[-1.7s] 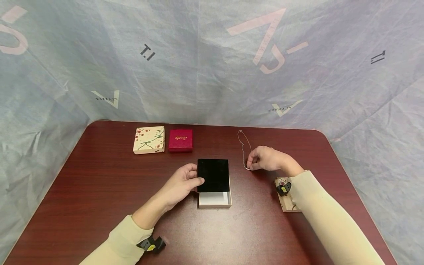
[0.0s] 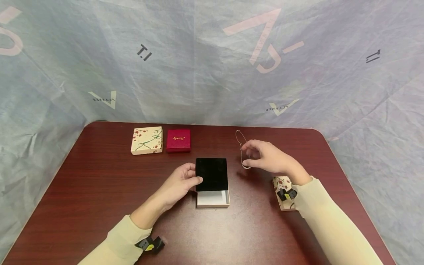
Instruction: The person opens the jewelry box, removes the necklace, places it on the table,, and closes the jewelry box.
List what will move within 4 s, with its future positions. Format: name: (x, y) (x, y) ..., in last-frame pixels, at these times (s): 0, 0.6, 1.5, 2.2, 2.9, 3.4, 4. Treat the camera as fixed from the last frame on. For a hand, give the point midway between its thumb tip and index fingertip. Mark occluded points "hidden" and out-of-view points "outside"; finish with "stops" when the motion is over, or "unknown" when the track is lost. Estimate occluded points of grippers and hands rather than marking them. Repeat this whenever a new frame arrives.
black foam insert pad: (211, 174) (213, 173) (218, 172) (223, 182) (222, 186) (221, 187) (219, 188)
left hand: (203, 176) (204, 173) (202, 168) (204, 187) (202, 188) stops
right hand: (244, 158) (228, 169) (226, 174) (230, 182) (228, 187) (227, 187) (224, 189)

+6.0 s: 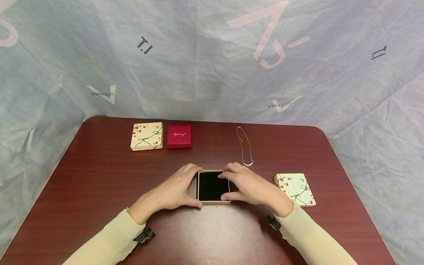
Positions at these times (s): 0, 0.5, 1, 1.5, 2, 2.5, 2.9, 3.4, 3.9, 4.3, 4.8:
cream floral box lid: (295, 189) (295, 189) (295, 189) (295, 189) (295, 189) (291, 189) (289, 188) (281, 182) (273, 177) (262, 175) (245, 173)
right hand: (220, 188) (221, 189) (221, 187) (247, 177) (279, 183) (292, 191) (293, 189) (285, 185) (277, 180) (264, 177) (246, 175)

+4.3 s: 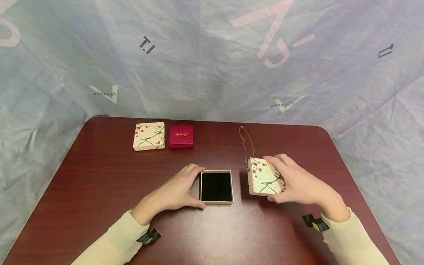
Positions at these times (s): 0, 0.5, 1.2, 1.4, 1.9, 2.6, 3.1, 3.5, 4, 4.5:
cream jewelry box base: (217, 188) (217, 188) (217, 188) (217, 188) (217, 188) (217, 188) (217, 188) (217, 188) (217, 188) (224, 208)
cream floral box lid: (266, 177) (249, 175) (226, 181) (223, 181) (220, 184) stops
right hand: (267, 178) (249, 176) (227, 182) (223, 182) (219, 185) (218, 187) (218, 189) (219, 189) (227, 188) (227, 189)

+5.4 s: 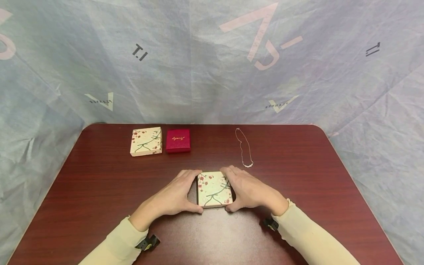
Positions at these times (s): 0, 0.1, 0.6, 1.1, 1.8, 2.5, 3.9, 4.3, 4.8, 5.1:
cream jewelry box base: (215, 207) (215, 207) (217, 204) (222, 187) (219, 158) (216, 154) stops
cream floral box lid: (215, 189) (215, 189) (217, 186) (222, 171) (220, 144) stops
left hand: (203, 191) (203, 191) (204, 187) (200, 179) (193, 178) unknown
right hand: (223, 190) (223, 190) (226, 188) (232, 172) (228, 145) (224, 142) (229, 158) (233, 179) (238, 190) (238, 191)

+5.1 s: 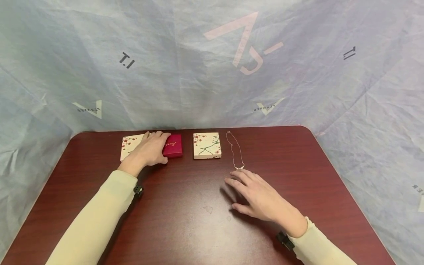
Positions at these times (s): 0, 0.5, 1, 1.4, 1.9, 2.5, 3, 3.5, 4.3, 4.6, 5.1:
red jewelry box with gold lettering: (172, 145) (173, 146) (178, 154) (187, 164) (201, 176) (207, 183) stops
left hand: (168, 146) (169, 147) (174, 155) (183, 164) (197, 177) (203, 184) (203, 184) (203, 184) stops
right hand: (229, 193) (227, 190) (225, 183) (221, 179) (215, 179) stops

